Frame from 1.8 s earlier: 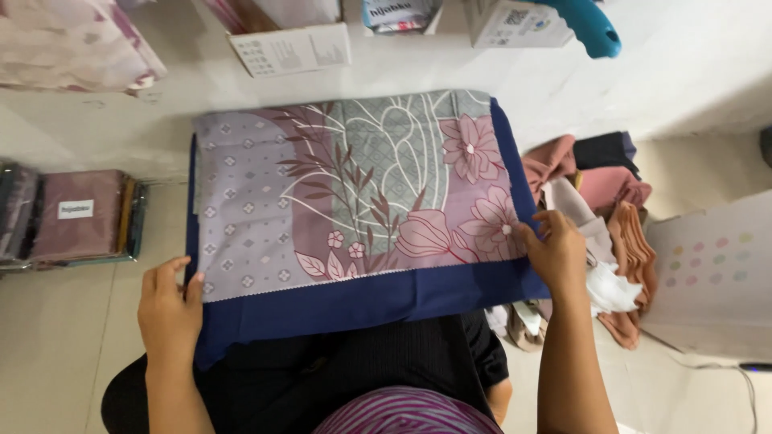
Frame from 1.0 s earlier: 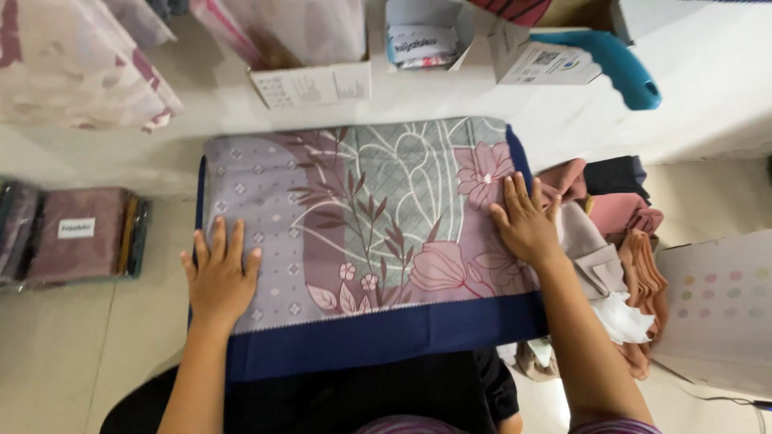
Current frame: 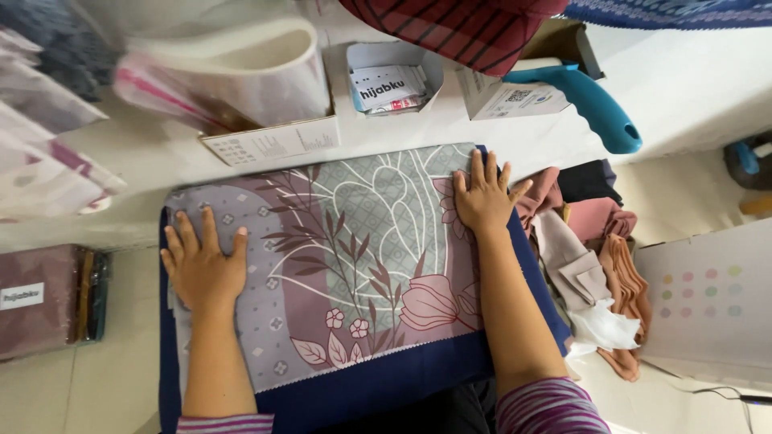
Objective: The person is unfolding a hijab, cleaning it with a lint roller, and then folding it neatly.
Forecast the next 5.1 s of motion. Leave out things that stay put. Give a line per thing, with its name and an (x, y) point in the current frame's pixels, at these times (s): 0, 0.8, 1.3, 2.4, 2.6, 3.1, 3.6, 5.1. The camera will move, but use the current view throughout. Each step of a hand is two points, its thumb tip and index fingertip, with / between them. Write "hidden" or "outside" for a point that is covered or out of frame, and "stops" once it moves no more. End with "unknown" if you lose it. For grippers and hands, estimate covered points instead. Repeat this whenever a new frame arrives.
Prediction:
lilac and grey floral hijab: (344, 265) (353, 264) (331, 239) (335, 242) (340, 247) (340, 249) (343, 253) (354, 264)
lint roller with blue handle: (567, 82) (571, 60) (342, 287) (376, 279) (290, 331) (509, 260) (360, 245) (413, 176)
left hand: (244, 234)/(206, 213) (207, 231)/(172, 211) (204, 332)/(182, 304) (223, 329)/(202, 297) (220, 329)/(198, 297) (226, 328)/(203, 296) (218, 288)/(191, 259) (253, 228)/(231, 201)
right hand: (455, 173)/(474, 153) (577, 78)/(593, 60) (362, 308)/(361, 282) (391, 269)/(422, 267) (293, 314)/(324, 311) (520, 254)/(544, 261) (370, 233)/(402, 230) (419, 166)/(440, 175)

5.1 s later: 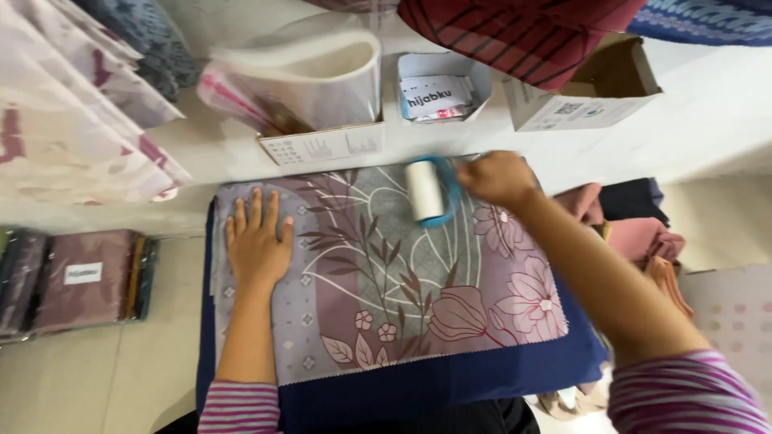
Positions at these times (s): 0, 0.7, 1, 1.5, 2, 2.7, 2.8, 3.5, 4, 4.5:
lilac and grey floral hijab: (384, 268) (383, 266) (381, 259) (381, 259) (377, 256) (372, 247) (373, 246) (409, 365) (380, 278) (375, 285)
lint roller with blue handle: (449, 186) (607, 195) (712, 96) (638, 98) (627, 108) stops
left hand: (291, 223)/(274, 197) (292, 222)/(275, 196) (290, 217)/(273, 189) (284, 213)/(262, 183) (239, 389)/(239, 362) (204, 333)/(204, 330) (198, 325)/(198, 323) outside (196, 205)/(190, 206) (240, 213)/(233, 212)
right hand: (455, 176)/(475, 187) (627, 166)/(636, 203) (716, 117)/(694, 147) (662, 76)/(624, 114) (539, 341)/(530, 320) (485, 354)/(499, 304) (484, 338)/(489, 303) outside/(771, 430) (525, 205)/(530, 197) (493, 196)/(497, 182)

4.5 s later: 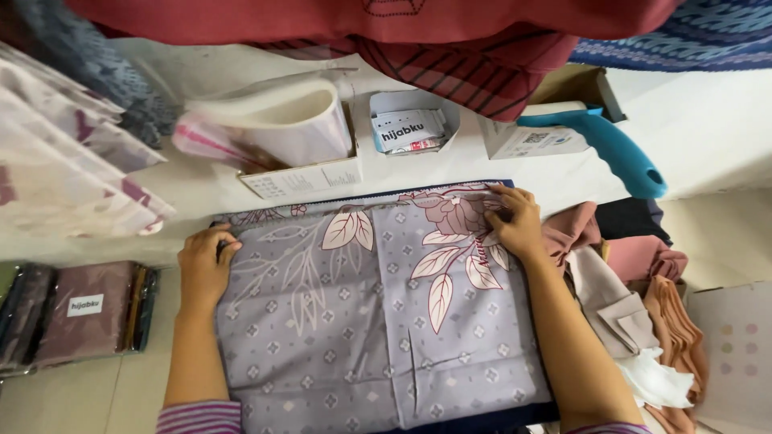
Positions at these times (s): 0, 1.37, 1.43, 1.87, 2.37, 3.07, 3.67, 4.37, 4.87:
lilac and grey floral hijab: (376, 307) (375, 311) (375, 312) (381, 357) (382, 376) (379, 311) (364, 310) stops
left hand: (241, 243)/(234, 243) (190, 395)/(177, 394) (186, 420)/(174, 420) outside outside (219, 219)/(205, 220) (213, 234)/(200, 224) stops
right hand: (486, 216)/(489, 202) (564, 348)/(560, 335) (573, 375)/(569, 368) outside outside (483, 190)/(489, 186) (493, 195)/(495, 189) (502, 199)/(497, 199) (501, 205)/(502, 206)

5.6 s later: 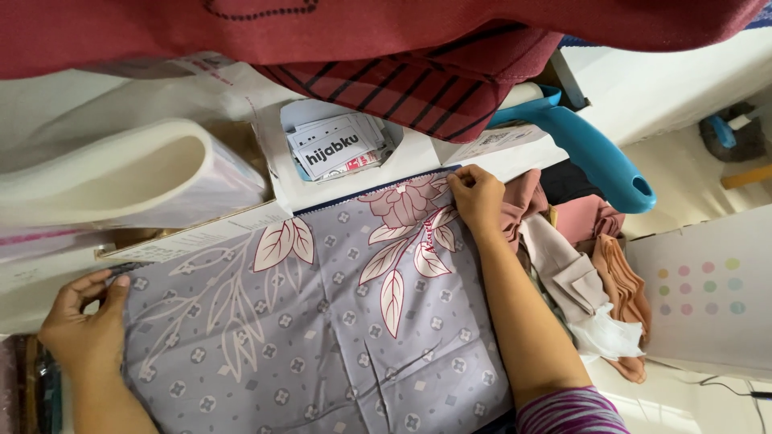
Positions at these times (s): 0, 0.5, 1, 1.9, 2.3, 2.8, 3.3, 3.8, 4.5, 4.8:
lilac and grey floral hijab: (320, 323) (335, 329) (348, 320) (347, 315) (329, 336) (334, 378) outside hidden outside outside
left hand: (121, 282)/(101, 278) (129, 284)/(102, 272) (108, 281)/(106, 284) (106, 284)/(98, 280) (63, 306)/(34, 310) outside unknown
right hand: (452, 178)/(455, 179) (453, 180)/(455, 169) (454, 177)/(459, 173) (455, 175)/(460, 174) (445, 176)/(446, 176) (539, 196)/(542, 171) unknown

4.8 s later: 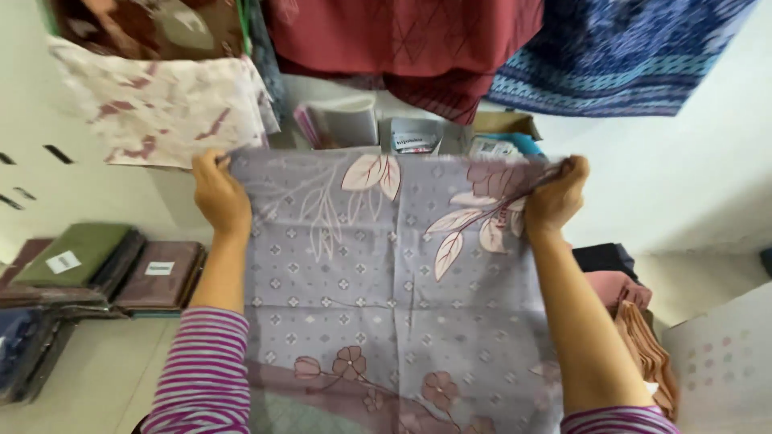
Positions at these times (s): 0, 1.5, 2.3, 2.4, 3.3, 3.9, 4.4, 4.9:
lilac and grey floral hijab: (398, 295) (379, 289) (381, 309) (383, 310) (378, 304) (380, 307) (380, 307) (373, 295)
lint roller with blue handle: (519, 141) (519, 141) (519, 141) (519, 141) (519, 141) (519, 141) (535, 105) (319, 289)
left hand: (222, 154)/(223, 154) (295, 229)/(286, 214) (282, 267)/(271, 249) (298, 267)/(286, 248) (353, 311)/(346, 289) (282, 343)/(263, 316) (286, 339)/(263, 312) (274, 328)/(254, 306)
right hand: (567, 167)/(572, 153) (451, 218)/(459, 203) (471, 264)/(483, 245) (449, 268)/(455, 250) (403, 323)/(410, 293) (539, 260)/(543, 248) (541, 120)/(553, 128) (320, 276)/(340, 282)

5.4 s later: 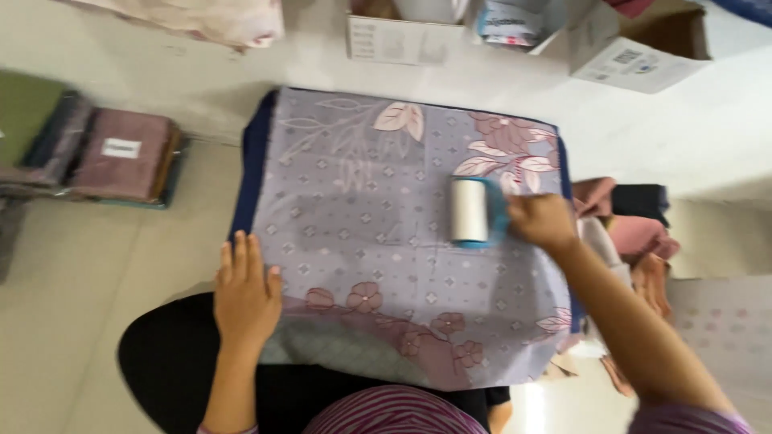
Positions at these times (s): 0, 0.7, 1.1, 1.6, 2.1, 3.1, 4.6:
lilac and grey floral hijab: (413, 239) (423, 247) (419, 234) (414, 238) (422, 230) (426, 228) (419, 236)
lint roller with blue handle: (495, 212) (352, 200) (575, 217) (354, 171) (586, 189) (594, 169) (475, 169)
left hand: (276, 273)/(254, 239) (305, 163)/(296, 136) (312, 171)/(300, 144) (313, 171)/(302, 144) (317, 175)/(305, 148) (319, 177)/(307, 150) (300, 161)/(292, 140)
right hand: (512, 209)/(530, 218) (361, 184)/(383, 197) (594, 220)/(608, 222) (364, 155)/(383, 171) (600, 186)/(614, 187) (608, 154)/(625, 177) (481, 148)/(508, 174)

